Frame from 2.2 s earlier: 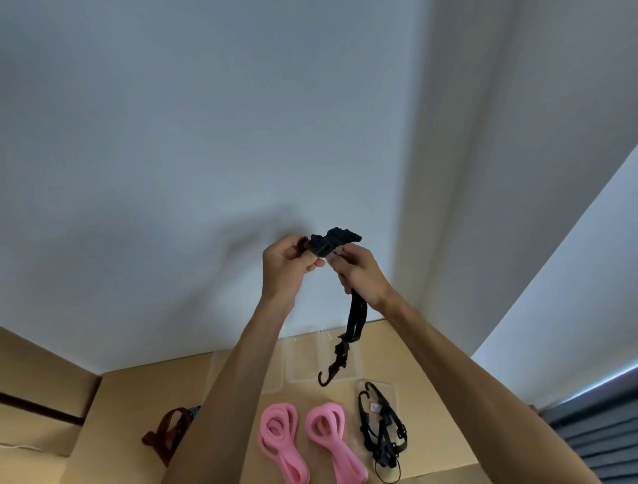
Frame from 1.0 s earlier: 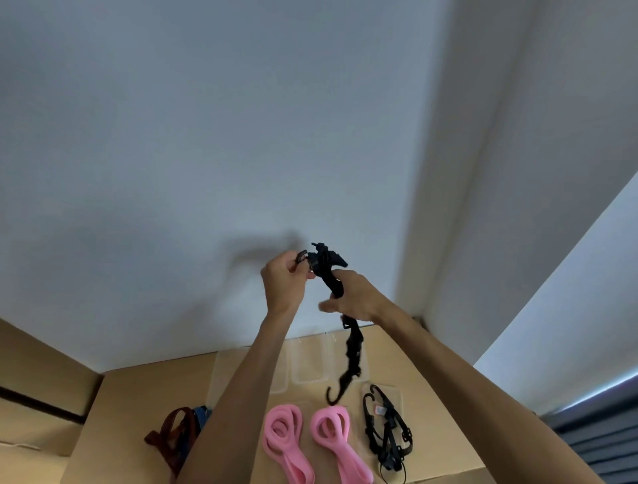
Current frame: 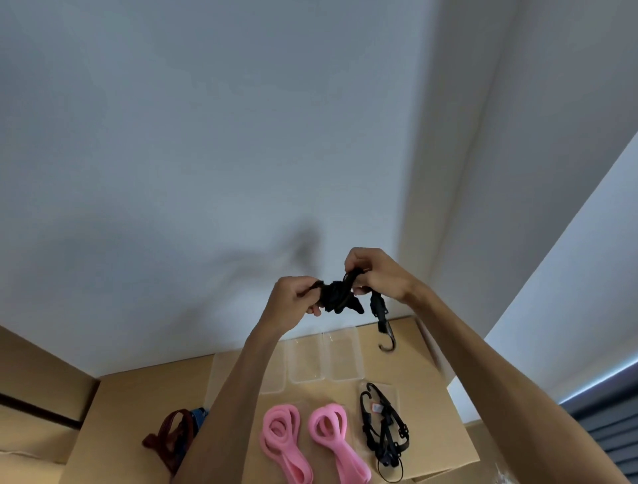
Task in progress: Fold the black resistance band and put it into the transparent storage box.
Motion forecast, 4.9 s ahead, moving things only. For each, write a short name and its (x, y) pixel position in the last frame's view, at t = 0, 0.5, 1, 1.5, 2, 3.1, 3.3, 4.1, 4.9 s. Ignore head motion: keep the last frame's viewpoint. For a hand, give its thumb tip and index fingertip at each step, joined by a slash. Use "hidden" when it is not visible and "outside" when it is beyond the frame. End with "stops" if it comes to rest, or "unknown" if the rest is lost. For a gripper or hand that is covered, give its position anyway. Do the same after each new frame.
black strap with hooks: (341, 295) (345, 296) (336, 272) (324, 259) (333, 295) (318, 260) (316, 256) (331, 252) (323, 264)
left hand: (313, 292)/(322, 296) (329, 293)/(339, 292) (320, 271)/(329, 275) (308, 262)/(314, 264) (319, 289)/(323, 293) (301, 264)/(307, 271) (297, 263)/(303, 273) (323, 263)/(324, 268) (319, 277)/(320, 279)
right hand: (360, 285)/(354, 277) (339, 274)/(337, 268) (328, 274)/(330, 290) (334, 280)/(326, 295) (343, 291)/(333, 286) (345, 275)/(337, 270) (337, 274)/(332, 265) (340, 245)/(344, 253) (336, 270)/(334, 278)

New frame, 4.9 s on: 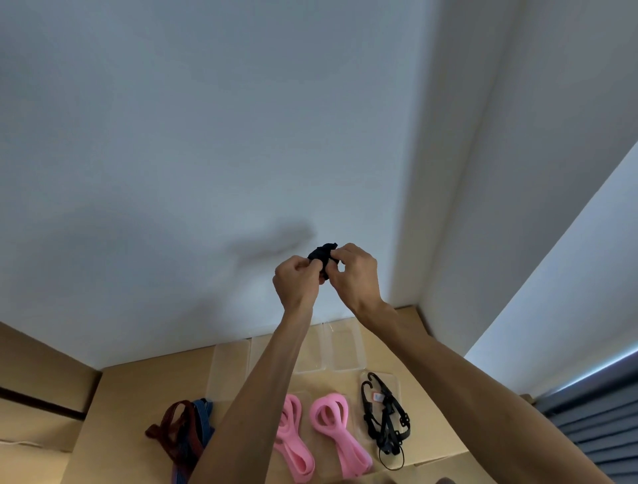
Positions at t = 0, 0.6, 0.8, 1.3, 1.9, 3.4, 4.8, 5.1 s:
black strap with hooks: (322, 255) (333, 297) (331, 309) (338, 334) (340, 328) (345, 333) stops
black strap with hooks: (385, 421) (385, 421) (385, 421) (385, 421) (385, 421) (386, 409) (379, 306) (389, 313)
left hand: (318, 268)/(319, 271) (326, 301)/(328, 304) (324, 312)/(323, 318) (331, 337)/(332, 345) (332, 339)/(334, 336) (373, 385)/(378, 395) (374, 307)/(384, 313) (369, 303)/(379, 299)
right hand: (336, 261)/(333, 269) (341, 300)/(338, 301) (339, 312)/(337, 312) (346, 334)/(344, 335) (346, 320)/(347, 326) (391, 396)/(389, 395) (387, 294)/(382, 284) (392, 273)/(378, 300)

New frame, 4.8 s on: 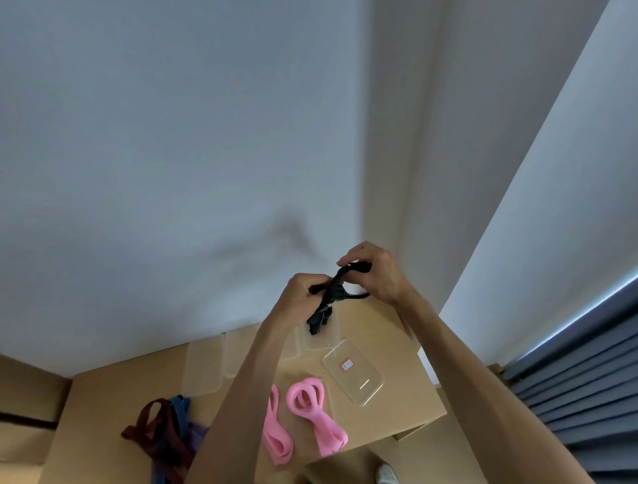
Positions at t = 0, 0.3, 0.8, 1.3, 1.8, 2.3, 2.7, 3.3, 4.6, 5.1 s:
black strap with hooks: (336, 287) (343, 292) (292, 275) (310, 282) (270, 258) (307, 317) (310, 293) (285, 255) (295, 274) (291, 245)
left hand: (333, 289)/(342, 294) (325, 285)/(334, 281) (274, 271)/(282, 270) (287, 281)/(300, 274) (257, 260)/(259, 260) (291, 302)/(303, 302) (296, 283)/(308, 281) (274, 256)/(281, 257) (282, 275)/(292, 276) (280, 253)/(286, 250)
right hand: (345, 276)/(340, 267) (344, 254)/(335, 281) (310, 288)/(294, 278) (304, 240)/(302, 261) (294, 283)/(295, 285) (272, 247)/(282, 256) (291, 238)/(292, 266) (294, 245)/(309, 264) (294, 261)/(289, 254) (299, 242)/(296, 255)

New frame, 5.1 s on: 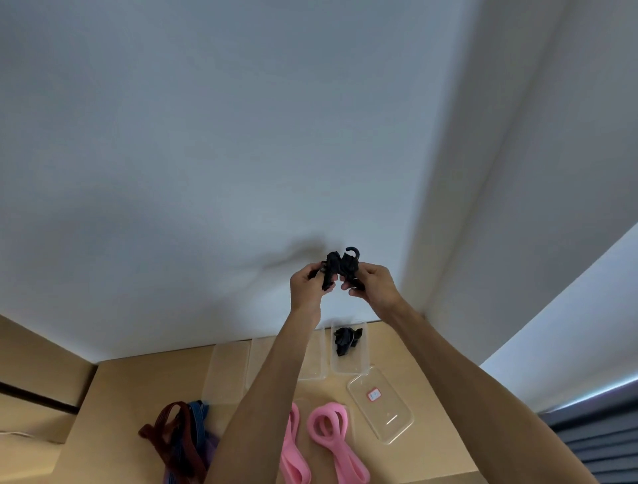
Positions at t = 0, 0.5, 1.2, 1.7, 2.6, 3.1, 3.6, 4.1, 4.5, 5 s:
black strap with hooks: (341, 266) (323, 254) (314, 260) (311, 264) (321, 269) (326, 267) (320, 276) (322, 264) (339, 306) (342, 332)
left hand: (326, 273)/(332, 271) (307, 265)/(312, 262) (322, 279)/(318, 273) (318, 283)/(316, 283) (335, 269)/(322, 266) (339, 269)/(325, 262) (328, 276)/(316, 272) (332, 264)/(319, 265) (330, 300)/(329, 300) (328, 336)/(333, 337)
right hand: (348, 263)/(343, 277) (330, 279)/(325, 266) (334, 277)/(326, 281) (329, 286)/(333, 286) (347, 278)/(345, 275) (347, 294)/(354, 271) (340, 281)/(349, 280) (341, 275)/(350, 276) (355, 306)/(362, 302) (354, 330)/(356, 332)

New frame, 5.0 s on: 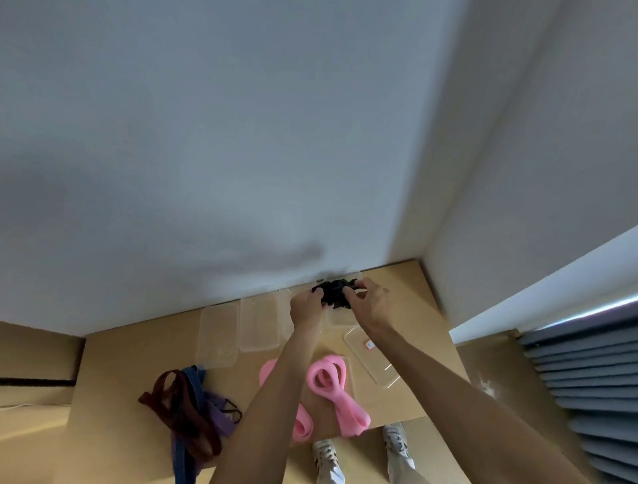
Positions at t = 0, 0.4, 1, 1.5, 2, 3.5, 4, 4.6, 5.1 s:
black strap with hooks: (342, 293) (342, 293) (342, 293) (342, 293) (342, 293) (355, 303) (368, 321) stops
black strap with hooks: (335, 292) (344, 310) (348, 315) (350, 316) (354, 317) (360, 326) (375, 347) stops
transparent storage box: (341, 307) (341, 307) (341, 307) (341, 307) (341, 307) (358, 313) (371, 334) stops
transparent lid with label: (373, 356) (373, 356) (373, 356) (373, 356) (383, 357) (387, 333) (381, 341) (372, 330) (372, 332)
left hand: (320, 298)/(325, 298) (336, 312)/(331, 308) (339, 304)/(333, 311) (333, 318)/(335, 311) (350, 347)/(350, 345) (350, 346)/(349, 336) (352, 338)/(351, 336) (348, 340)/(351, 337) (351, 337)/(355, 340)
right hand: (348, 290)/(350, 290) (364, 303)/(358, 300) (354, 322)/(352, 310) (363, 323)/(360, 306) (392, 352)/(395, 339) (411, 336)/(406, 333) (405, 340)/(401, 339) (394, 323)/(392, 320) (395, 327)/(392, 322)

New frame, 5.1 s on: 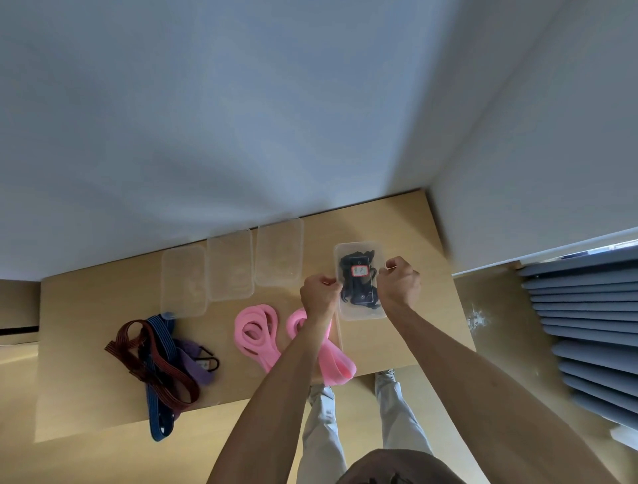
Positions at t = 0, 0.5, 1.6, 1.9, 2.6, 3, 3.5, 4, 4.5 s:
black strap with hooks: (355, 263) (355, 263) (355, 263) (353, 266) (352, 268) (355, 270) (354, 265) (352, 257) (349, 236)
black strap with hooks: (360, 292) (360, 293) (358, 293) (357, 296) (356, 297) (359, 300) (359, 296) (355, 287) (352, 262)
transparent storage box: (360, 280) (359, 281) (360, 283) (358, 287) (358, 288) (359, 286) (357, 280) (355, 272) (352, 249)
transparent lid with label: (361, 280) (360, 279) (359, 280) (358, 281) (357, 283) (359, 287) (359, 281) (357, 272) (353, 246)
left hand: (337, 284)/(341, 287) (348, 277)/(344, 278) (333, 250)/(339, 253) (335, 254)/(336, 253) (333, 268)/(336, 279) (331, 307)/(335, 320) (337, 315)/(333, 306) (331, 295)/(332, 300) (347, 269)/(339, 244)
right hand: (389, 273)/(387, 267) (383, 268)/(385, 264) (383, 254)/(380, 244) (377, 250)/(378, 245) (383, 263)/(379, 255) (382, 309)/(384, 320) (386, 311)/(387, 303) (390, 296)/(385, 285) (367, 268)/(361, 239)

